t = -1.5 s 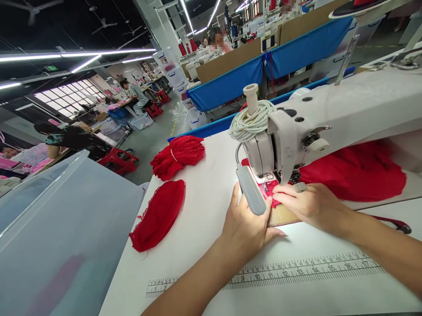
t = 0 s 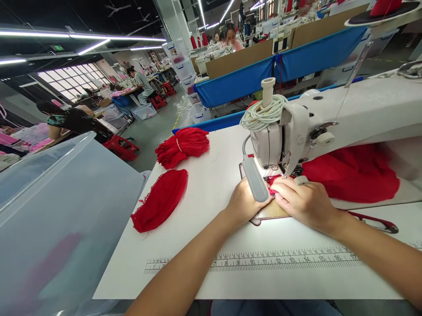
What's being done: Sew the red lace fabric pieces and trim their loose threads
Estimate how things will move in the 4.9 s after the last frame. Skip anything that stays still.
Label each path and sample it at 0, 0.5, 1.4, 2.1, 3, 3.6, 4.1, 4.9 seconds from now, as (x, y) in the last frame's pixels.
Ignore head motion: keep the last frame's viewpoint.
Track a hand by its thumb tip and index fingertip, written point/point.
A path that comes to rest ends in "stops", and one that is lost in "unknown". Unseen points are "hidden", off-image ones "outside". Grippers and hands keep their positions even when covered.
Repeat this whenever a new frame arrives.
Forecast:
left hand: (273, 194)/(269, 196) (266, 189)/(270, 197) (268, 193)/(262, 201) (289, 222)/(268, 198) (291, 221)/(271, 193) (289, 222)/(272, 190) (272, 200)/(262, 199) (268, 191)/(269, 193)

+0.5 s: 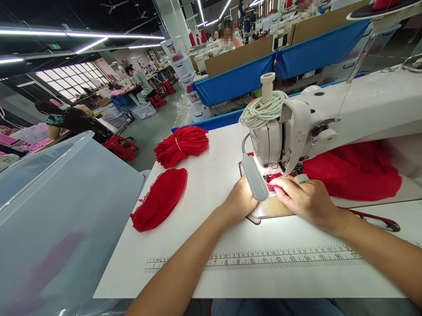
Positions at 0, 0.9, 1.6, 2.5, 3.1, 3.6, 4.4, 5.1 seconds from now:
left hand: (266, 188)/(269, 195) (268, 191)/(261, 200) (289, 220)/(267, 197) (291, 220)/(271, 192) (289, 220)/(272, 189) (272, 198)/(262, 197) (267, 190)/(268, 192) (262, 186)/(269, 189)
right hand: (284, 184)/(275, 186) (287, 185)/(278, 191) (291, 188)/(281, 197) (287, 189)/(278, 192) unknown

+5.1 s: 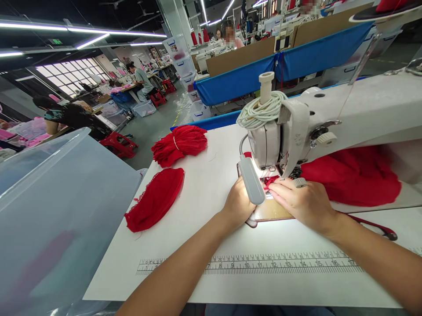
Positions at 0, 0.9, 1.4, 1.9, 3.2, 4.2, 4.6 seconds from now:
left hand: (260, 189)/(266, 192) (265, 190)/(261, 201) (261, 188)/(264, 193) (267, 194)/(263, 191) (282, 218)/(263, 205) (280, 214)/(266, 197) (275, 212)/(264, 198)
right hand: (279, 186)/(277, 193) (284, 186)/(276, 197) (275, 188)/(271, 190) (277, 186)/(272, 190) (285, 192)/(275, 198) (278, 192)/(274, 199) unknown

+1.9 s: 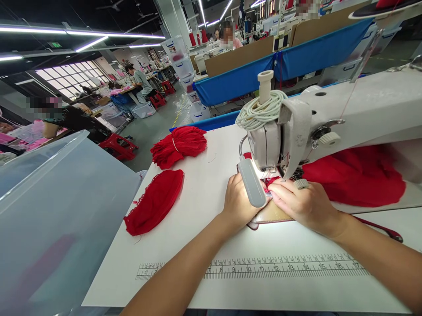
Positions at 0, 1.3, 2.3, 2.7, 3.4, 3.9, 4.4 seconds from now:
left hand: (268, 195)/(264, 192) (284, 220)/(264, 207) (282, 216)/(267, 198) (277, 214)/(265, 200) (272, 241)/(259, 252) (271, 201)/(259, 198) (286, 270)/(267, 279)
right hand: (278, 188)/(273, 191) (286, 194)/(276, 200) (279, 194)/(275, 200) unknown

